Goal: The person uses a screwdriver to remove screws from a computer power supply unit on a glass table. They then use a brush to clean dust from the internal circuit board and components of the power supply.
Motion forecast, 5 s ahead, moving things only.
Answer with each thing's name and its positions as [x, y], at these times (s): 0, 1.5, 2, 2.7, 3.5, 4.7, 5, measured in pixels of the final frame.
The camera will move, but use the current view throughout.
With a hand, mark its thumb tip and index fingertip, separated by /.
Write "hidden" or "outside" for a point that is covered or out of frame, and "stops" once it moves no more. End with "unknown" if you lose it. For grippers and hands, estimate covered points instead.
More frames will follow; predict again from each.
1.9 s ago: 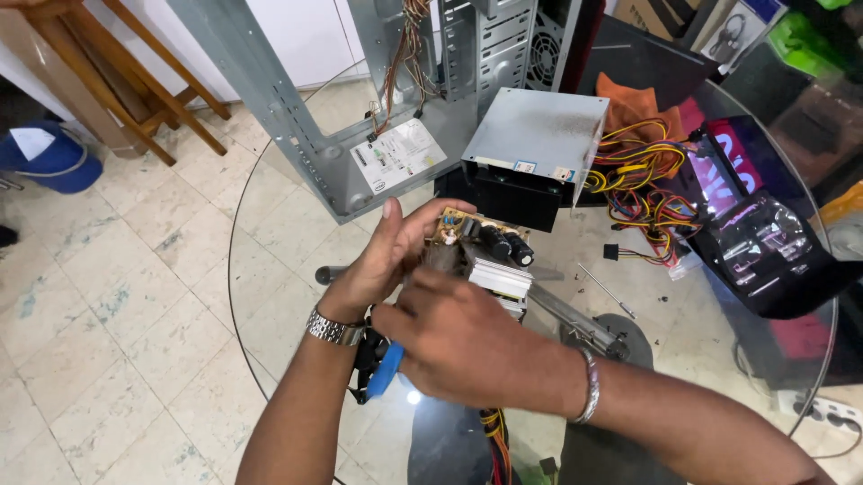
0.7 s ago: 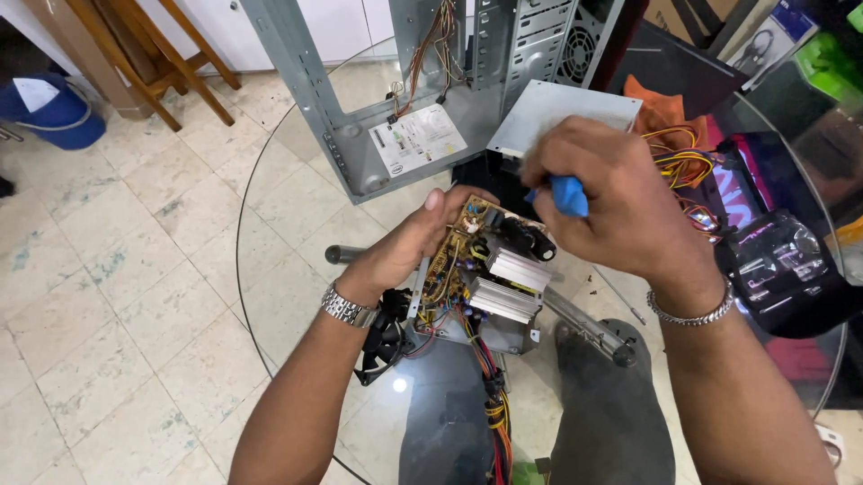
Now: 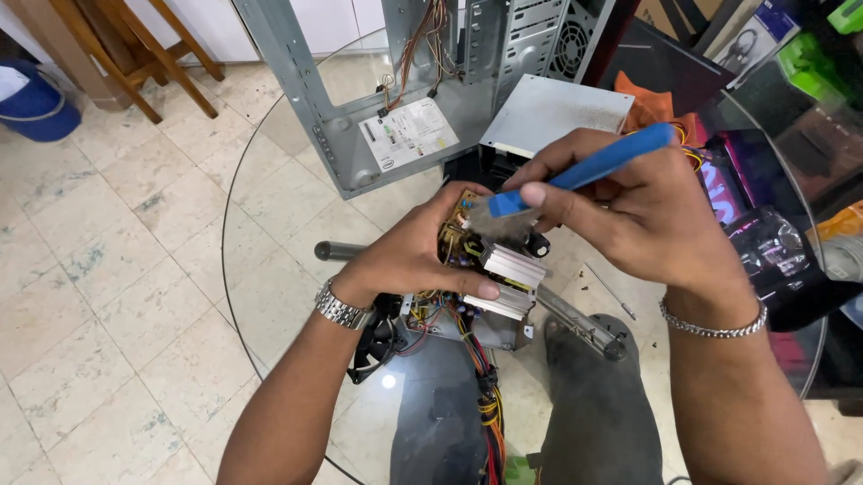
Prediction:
blue-handled paintbrush: [553, 186] [458, 282] [448, 272] [536, 316] [573, 355] [511, 389] [463, 376]
open power supply with circuit board: [481, 273] [456, 283] [454, 289] [467, 274] [477, 270] [475, 275] [468, 275]
left hand: [493, 287]/[497, 197] [468, 321]/[482, 175] [471, 315]/[491, 188] [468, 318]/[484, 180] [474, 315]/[514, 218] stops
right hand: [520, 189]/[519, 187] [448, 306]/[454, 282] [423, 272]/[437, 276] [516, 346]/[516, 313] [563, 374]/[563, 358] [511, 407]/[505, 380] [460, 452]/[454, 375]

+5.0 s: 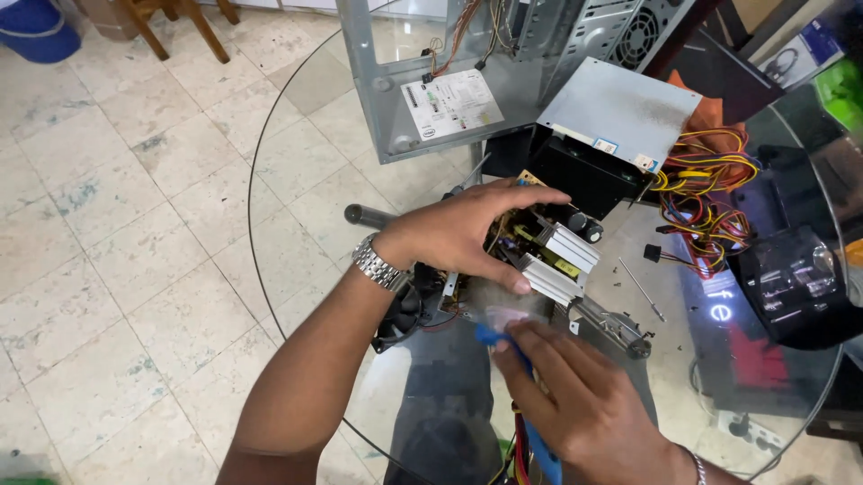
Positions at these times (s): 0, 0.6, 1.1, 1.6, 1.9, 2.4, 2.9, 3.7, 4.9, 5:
blue-handled paintbrush: [510, 358] [534, 363] [483, 354] [502, 335] [493, 359] [479, 381] [490, 386] [528, 379] [526, 288] [506, 296]
left hand: [528, 292]/[570, 198] [531, 288]/[567, 198] [543, 246]/[565, 198] [545, 249]/[567, 201] [547, 248]/[568, 200] [546, 248]/[567, 202] [545, 247]/[566, 201] [545, 248]/[566, 202] [532, 183]/[547, 156] [532, 182]/[547, 157]
right hand: [505, 434]/[497, 357] [519, 374]/[524, 350] [481, 363]/[483, 343] [486, 349]/[495, 326] [484, 358]/[491, 346] [472, 382]/[480, 376] [481, 386]/[478, 368] [515, 395]/[521, 361] [495, 292]/[511, 298] [492, 296]/[510, 302]

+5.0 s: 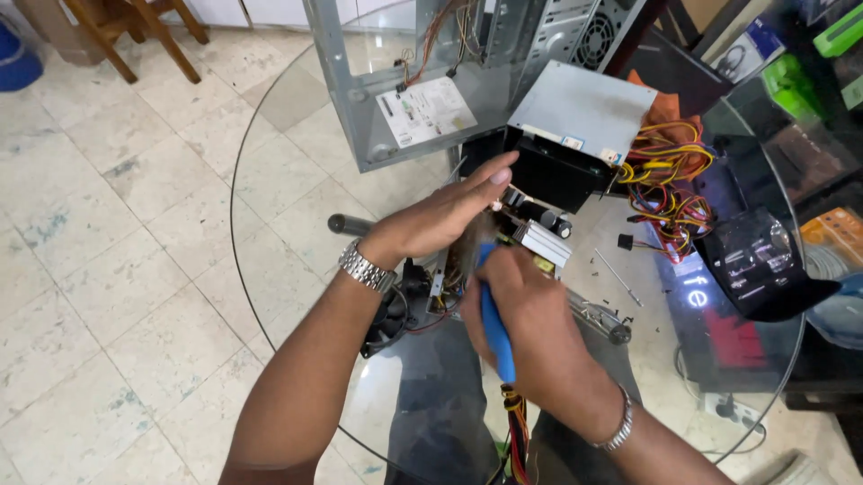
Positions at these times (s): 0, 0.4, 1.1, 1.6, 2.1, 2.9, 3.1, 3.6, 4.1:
blue-handled paintbrush: [487, 283] [533, 210] [617, 139] [635, 154] [755, 191] [811, 344] [794, 343] [786, 349] [786, 349]
open power supply with circuit board: [499, 253] [497, 255] [500, 251] [506, 256] [510, 252] [517, 252] stops
left hand: [503, 172]/[518, 150] [490, 160]/[513, 146] [501, 162]/[504, 196] [506, 171]/[522, 184] [513, 180]/[525, 186] [509, 194]/[521, 185] [507, 195]/[520, 184] [507, 197]/[520, 182] [516, 202]/[526, 183]
right hand: [473, 283]/[491, 287] [525, 236]/[511, 205] [601, 180]/[581, 155] [602, 185]/[595, 168] [701, 227]/[695, 198] [762, 394]/[748, 350] [770, 410]/[738, 350] [710, 324]/[720, 334] [674, 421]/[626, 400]

